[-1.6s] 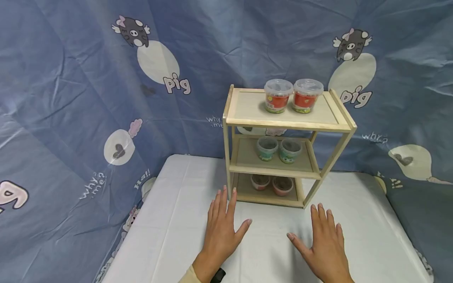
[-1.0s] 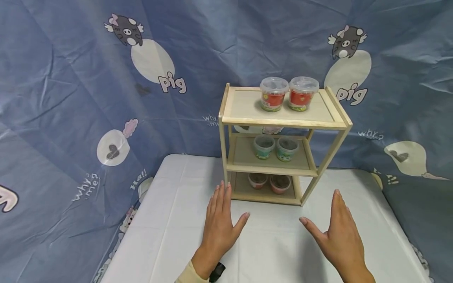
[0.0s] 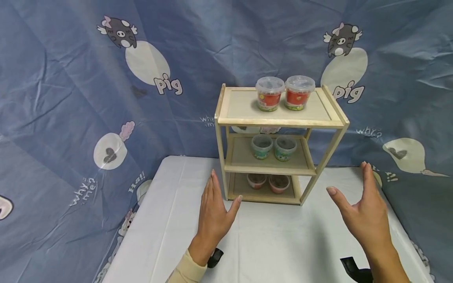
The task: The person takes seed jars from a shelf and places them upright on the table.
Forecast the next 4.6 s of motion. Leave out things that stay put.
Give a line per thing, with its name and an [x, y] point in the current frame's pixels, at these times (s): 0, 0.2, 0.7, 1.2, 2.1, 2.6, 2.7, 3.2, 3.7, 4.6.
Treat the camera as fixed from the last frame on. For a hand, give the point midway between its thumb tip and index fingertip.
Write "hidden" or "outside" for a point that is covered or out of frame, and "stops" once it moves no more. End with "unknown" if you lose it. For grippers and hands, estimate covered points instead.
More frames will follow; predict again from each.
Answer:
red-labeled seed jar: [298, 93] [298, 93] [298, 93] [298, 93] [298, 93] [297, 91] [297, 91] [297, 91] [306, 86] [332, 104]
left hand: [222, 185] [222, 181] [222, 172] [220, 167] [221, 160] stops
right hand: [344, 174] [350, 165] [362, 123] [350, 90] [297, 81] [292, 82] [292, 82] [293, 81] [300, 79] [325, 102]

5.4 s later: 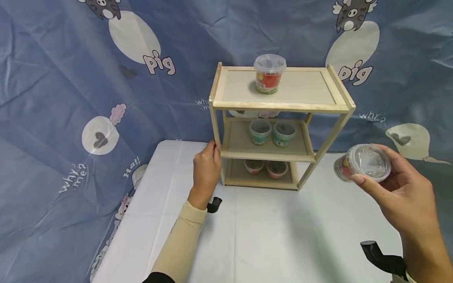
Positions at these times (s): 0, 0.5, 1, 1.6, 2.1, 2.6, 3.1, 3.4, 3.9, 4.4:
red-labeled seed jar: [363, 164] [352, 191] [340, 214] [331, 225] [329, 229] stops
right hand: [356, 160] [345, 187] [334, 210] [326, 223] [325, 225] [324, 225] [328, 221] [332, 209] [333, 186] [334, 161]

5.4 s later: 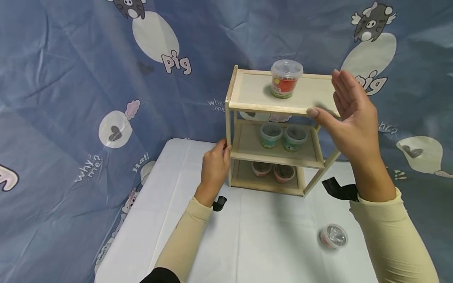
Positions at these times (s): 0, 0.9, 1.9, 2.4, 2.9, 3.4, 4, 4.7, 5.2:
red-labeled seed jar: [285, 79] [285, 79] [285, 78] [298, 75] [317, 82] [327, 111] [324, 159] [318, 203] [315, 221]
right hand: [322, 91] [292, 68] [279, 69] [292, 67] [312, 75] [320, 106] [322, 157] [314, 201] [308, 219]

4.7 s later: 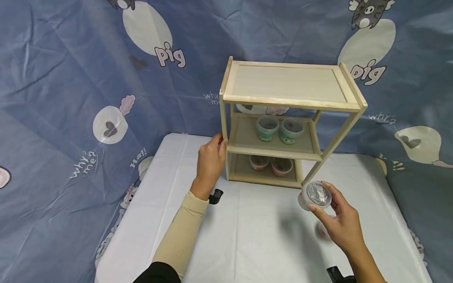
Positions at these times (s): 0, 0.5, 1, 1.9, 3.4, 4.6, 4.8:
red-labeled seed jar: [315, 196] [312, 214] [307, 221] [305, 225] stops
right hand: [310, 194] [305, 212] [302, 220] [299, 223] [304, 206] [302, 139] [296, 130]

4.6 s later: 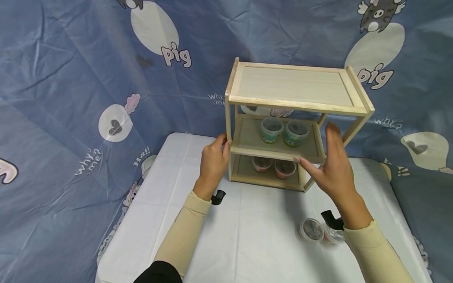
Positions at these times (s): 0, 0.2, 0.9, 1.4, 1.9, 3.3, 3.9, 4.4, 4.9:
green-labeled seed jar: [296, 134] [296, 134] [296, 134] [296, 134] [296, 132] [298, 133] [304, 133] [304, 138] [302, 145]
right hand: [307, 142] [301, 133] [292, 129] [292, 128] [290, 128] [291, 128] [298, 131] [298, 135] [295, 143]

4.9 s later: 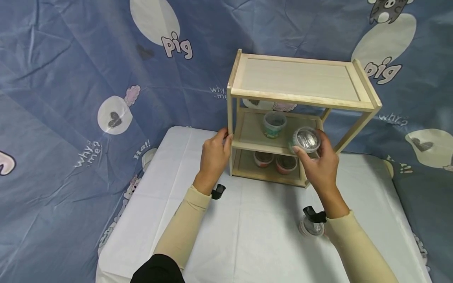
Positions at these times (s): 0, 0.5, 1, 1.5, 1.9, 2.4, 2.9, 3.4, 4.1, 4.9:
green-labeled seed jar: [305, 141] [304, 150] [305, 159] [304, 169] [300, 177] [293, 191] [288, 203] [284, 213] [281, 218] [284, 221]
right hand: [298, 139] [299, 148] [301, 158] [299, 167] [294, 175] [287, 189] [281, 203] [278, 212] [276, 215] [279, 220]

